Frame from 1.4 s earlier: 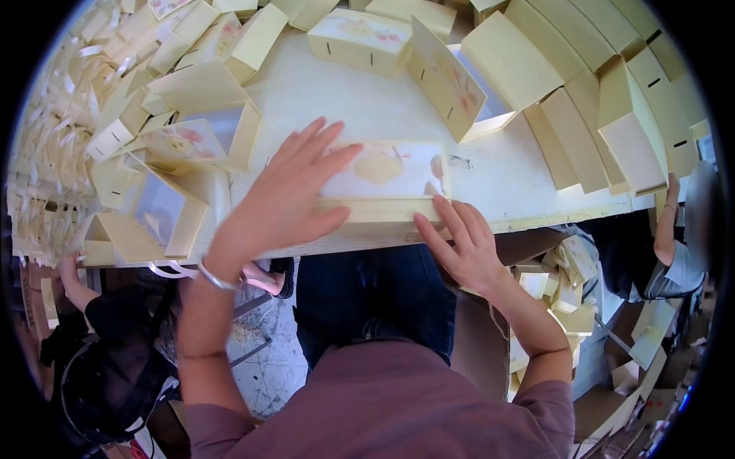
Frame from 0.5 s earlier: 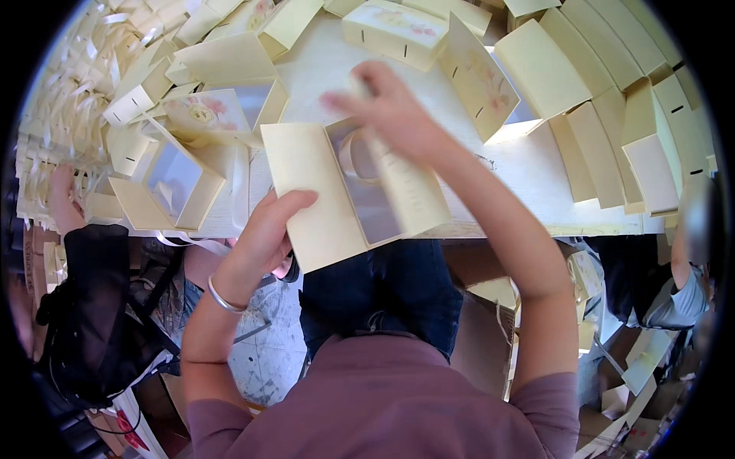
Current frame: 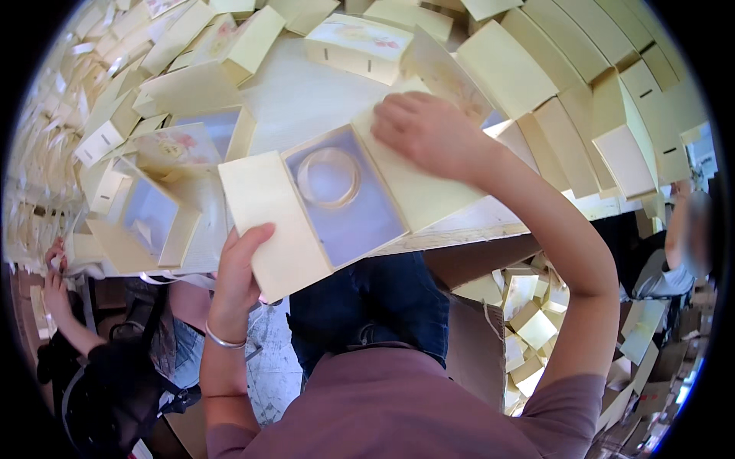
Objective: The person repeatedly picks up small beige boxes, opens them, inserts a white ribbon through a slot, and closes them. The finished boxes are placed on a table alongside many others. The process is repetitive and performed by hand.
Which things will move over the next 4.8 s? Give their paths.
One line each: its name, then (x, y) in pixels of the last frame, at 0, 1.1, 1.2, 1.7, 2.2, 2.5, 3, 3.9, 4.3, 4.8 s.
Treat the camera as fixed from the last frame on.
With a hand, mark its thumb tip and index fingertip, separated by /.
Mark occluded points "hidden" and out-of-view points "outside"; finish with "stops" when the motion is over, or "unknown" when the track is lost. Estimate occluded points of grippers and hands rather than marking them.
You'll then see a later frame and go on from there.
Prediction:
beige gift box with floral lid: (345, 197) (357, 185) (357, 185) (337, 204) (342, 203) (343, 203) (329, 186) (347, 203) stops
white satin ribbon: (328, 178) (571, 323) (556, 303) (407, 238) (403, 242) (402, 240) (370, 220) (568, 138) (352, 126) (361, 161)
left hand: (268, 227)/(274, 204) (414, 345)/(424, 311) (385, 342)/(385, 316) (285, 219)/(279, 198) (281, 210)/(266, 191) (276, 211)/(263, 193) (272, 185)/(276, 175) (207, 193)/(207, 185) (341, 202)/(293, 139) (324, 184)/(326, 166)

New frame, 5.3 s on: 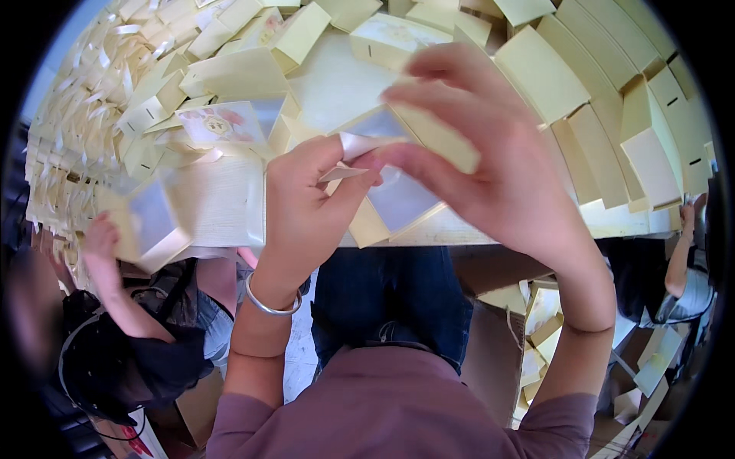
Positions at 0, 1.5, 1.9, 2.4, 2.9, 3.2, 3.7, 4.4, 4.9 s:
beige gift box with floral lid: (396, 189) (352, 181) (350, 179) (346, 178) (409, 171) (408, 190) (194, 196) (196, 175) (196, 175)
white satin ribbon: (358, 147) (405, 133) (408, 133) (410, 131) (246, 227) (260, 276) (190, 244) stops
left hand: (373, 161)/(374, 156) (342, 255)/(339, 234) (345, 256)/(342, 232) (342, 245)/(336, 226) (162, 264)/(169, 266) (198, 292)/(200, 291) (199, 334)/(210, 341) (341, 262)/(340, 255) (471, 278)/(483, 282)
right hand: (411, 135)/(401, 90) (400, 202)/(390, 204) (392, 207)/(386, 206) (386, 211)/(379, 207) (415, 245)/(434, 229) (432, 270)/(434, 256) (235, 240)/(229, 227) unknown

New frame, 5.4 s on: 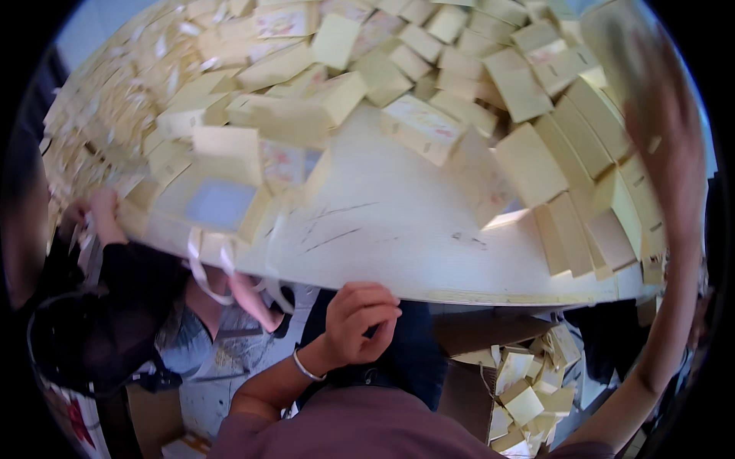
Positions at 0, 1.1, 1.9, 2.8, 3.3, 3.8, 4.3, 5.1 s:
beige gift box with floral lid: (620, 57) (391, 224) (391, 250) (409, 238) stops
white satin ribbon: hidden hidden (391, 248) (383, 245) (427, 295) (415, 298) (464, 324) (437, 305)
left hand: (396, 312)/(400, 309) (380, 243)/(381, 201) (330, 242)/(338, 240) (372, 227)/(371, 177) (418, 293)/(422, 252) (420, 317)/(438, 277) (411, 360)/(430, 336) (449, 334)/(437, 334)
right hand: (634, 138)/(614, 83) (397, 243)/(411, 210) (438, 287)/(442, 257) (392, 233)/(390, 234) (440, 271)/(445, 262) (439, 307)/(431, 284) (528, 256)/(510, 270) (448, 291)/(444, 268)

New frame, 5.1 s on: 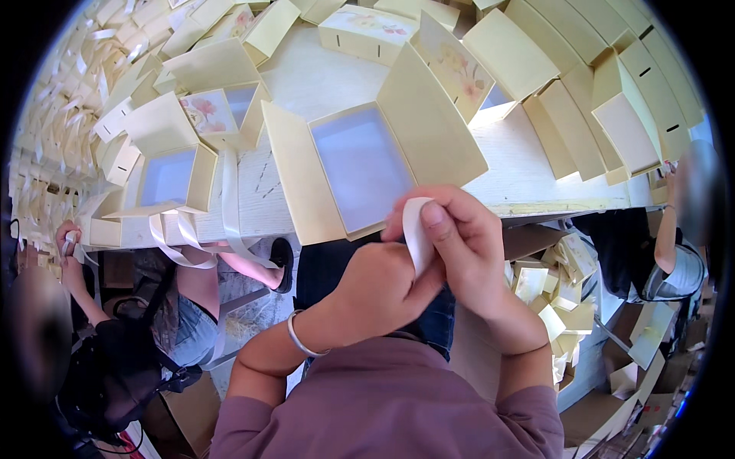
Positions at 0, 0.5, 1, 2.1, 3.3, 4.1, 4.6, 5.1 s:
beige gift box with floral lid: (362, 166) (362, 166) (343, 178) (345, 187) (417, 145) (426, 140) stops
white satin ribbon: (417, 235) (399, 254) (424, 237) hidden (399, 243) (404, 237) (402, 238) (385, 240)
left hand: (442, 269)/(429, 271) (383, 249)/(381, 235) (277, 176)/(265, 150) (308, 175)/(305, 165) (338, 157)/(334, 142) stops
right hand: (425, 217)/(416, 185) (398, 232)/(379, 241) (357, 159)/(352, 158) (339, 158)/(333, 162) (381, 144)/(376, 143) (375, 131)/(376, 128) (381, 117)/(380, 119) (364, 111)/(368, 123)

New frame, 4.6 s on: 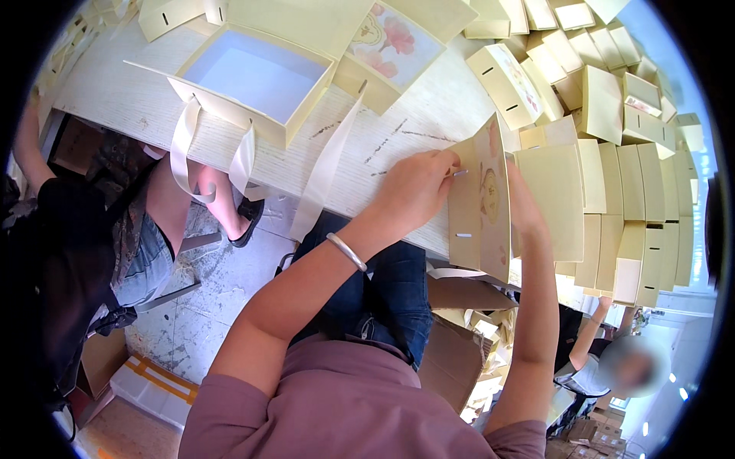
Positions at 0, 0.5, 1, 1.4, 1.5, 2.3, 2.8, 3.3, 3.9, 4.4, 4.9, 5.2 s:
beige gift box with floral lid: (503, 203) (505, 203) (490, 206) (460, 208) (462, 214) (455, 230) (458, 219) (459, 181) (519, 189) (540, 170) (512, 137) (526, 222)
white satin ribbon: (457, 273) (453, 272) hidden hidden hidden (497, 273) (488, 259) (612, 263) (670, 144) (586, 151) (572, 173) (459, 286)
left hand: (449, 177)/(453, 166) (448, 176)/(452, 165) (486, 152)/(465, 115) (449, 222)/(441, 185) (451, 231)/(437, 195) (441, 192)/(445, 159) (433, 177)/(435, 169) (395, 98)/(408, 100) (586, 24)/(564, 21) (491, 175)/(469, 132) (449, 157)/(433, 128) (444, 97)/(436, 88)
right hand: (495, 167)/(481, 162) (494, 157)/(478, 162) (464, 192)/(458, 179) (478, 223)/(480, 221) (476, 229)/(481, 227) (463, 193)/(468, 182) (470, 207)/(467, 171) (628, 331)/(642, 296) (662, 150)/(619, 139) (585, 166)/(543, 160) (542, 163)/(538, 158) (484, 267)/(492, 240)

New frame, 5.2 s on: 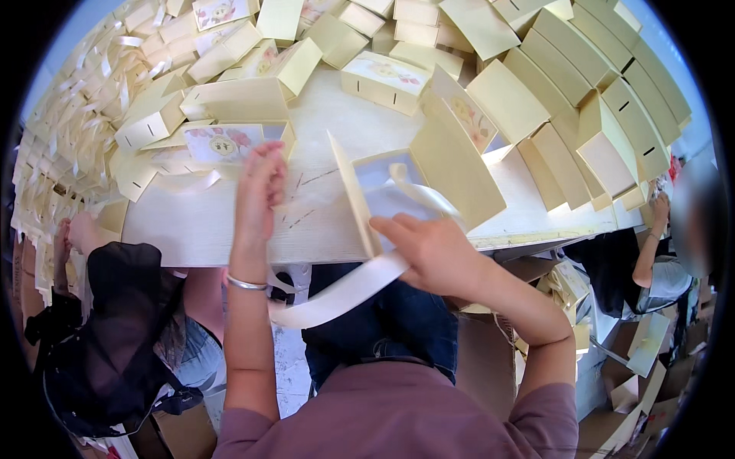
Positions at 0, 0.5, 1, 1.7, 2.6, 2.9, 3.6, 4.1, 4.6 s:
beige gift box with floral lid: (404, 193) (406, 216) (406, 216) (367, 207) (376, 216) (378, 212) (374, 215) (370, 214) (368, 213)
white satin ribbon: (367, 279) (363, 183) (366, 199) (397, 259) (407, 187) (402, 180) stops
left hand: (281, 154)/(286, 146) (350, 213)/(357, 158) (350, 187)/(376, 163) (346, 263)/(334, 238) (362, 268)/(338, 251) (365, 270)/(342, 251) (351, 264)/(332, 259) (347, 263)/(327, 255) (348, 266)/(316, 256)
right hand: (391, 253)/(377, 228) (396, 171)/(392, 182) (404, 202)/(399, 186) (387, 221)/(388, 224) (411, 249)/(412, 248) (398, 240)/(401, 240) (399, 247)/(404, 245) (387, 237)/(394, 244) (392, 236)/(393, 240)

